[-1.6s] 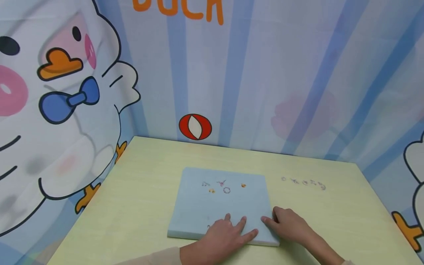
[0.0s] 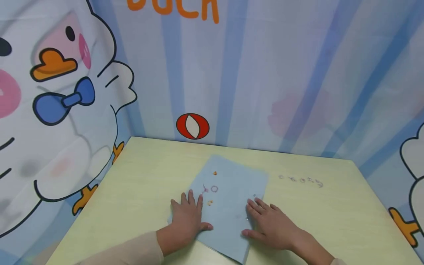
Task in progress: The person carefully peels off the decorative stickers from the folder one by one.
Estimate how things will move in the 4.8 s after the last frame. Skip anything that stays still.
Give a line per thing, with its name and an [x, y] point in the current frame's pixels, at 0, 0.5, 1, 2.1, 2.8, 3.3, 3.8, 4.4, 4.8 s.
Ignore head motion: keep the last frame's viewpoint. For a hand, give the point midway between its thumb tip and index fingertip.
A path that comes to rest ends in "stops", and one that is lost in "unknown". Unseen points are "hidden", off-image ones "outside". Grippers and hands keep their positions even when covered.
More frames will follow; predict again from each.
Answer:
small red-orange sticker: [215, 174] [207, 177] hidden hidden hidden hidden hidden hidden hidden
left hand: [206, 205] [212, 215] [213, 183] [217, 181] unknown
right hand: [241, 212] [243, 201] [233, 189] [212, 188] stops

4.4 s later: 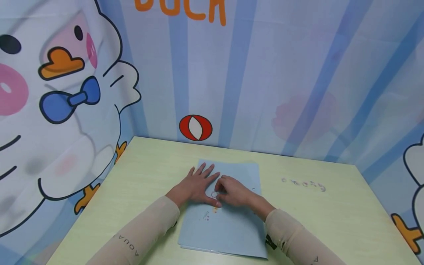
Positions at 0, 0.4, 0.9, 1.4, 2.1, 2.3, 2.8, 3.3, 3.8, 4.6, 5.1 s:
purple ring sticker: [215, 194] [215, 194] [215, 193] [230, 184] [265, 177] [272, 180] [281, 189] stops
right hand: [216, 188] [216, 187] [217, 185] [230, 179] [263, 173] [270, 176] [277, 186] [277, 186] [276, 186] [260, 179] [233, 182]

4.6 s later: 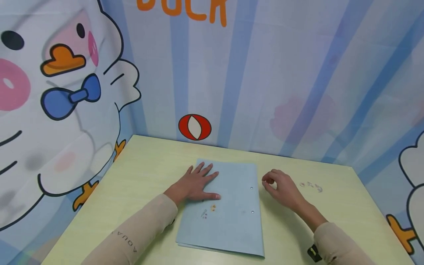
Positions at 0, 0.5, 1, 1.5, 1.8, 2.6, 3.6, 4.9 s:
small yellow-orange sticker: [213, 208] [213, 208] [213, 208] [213, 208] [214, 208] [214, 208] [214, 208] [230, 206]
right hand: [258, 179] [231, 182] [215, 199] [214, 203] [214, 203] [214, 203] [215, 198] [230, 197]

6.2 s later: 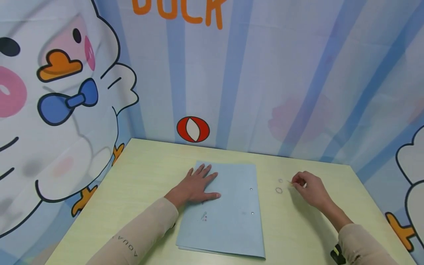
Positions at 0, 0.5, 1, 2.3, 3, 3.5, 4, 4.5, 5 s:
right hand: [285, 180] [286, 185] [284, 187] [285, 186] [268, 176] [235, 171] [216, 165] [209, 169] [208, 175]

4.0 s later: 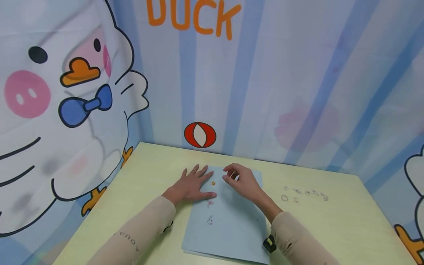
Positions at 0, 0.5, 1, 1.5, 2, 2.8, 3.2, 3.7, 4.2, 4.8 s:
small red-orange sticker: [213, 183] [213, 183] [213, 183] [213, 185] [214, 185] [213, 185] [214, 184] [225, 182] [246, 178] [272, 180]
right hand: [222, 171] [215, 174] [213, 181] [212, 181] [214, 180] [214, 179] [214, 180] [224, 177] [244, 174] [269, 177]

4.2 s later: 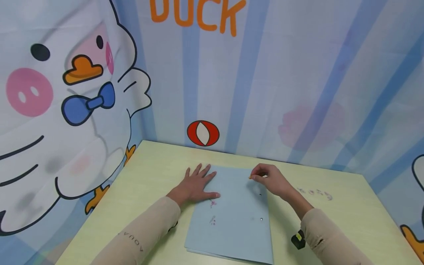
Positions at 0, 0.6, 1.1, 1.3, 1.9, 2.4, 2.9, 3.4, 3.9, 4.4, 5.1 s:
small red-orange sticker: [250, 177] [276, 180] [295, 185] [303, 189] [311, 200] stops
right hand: [248, 173] [273, 176] [290, 180] [298, 182] [304, 193] [305, 192] [305, 188] [288, 180] [264, 174] [237, 174] [211, 189]

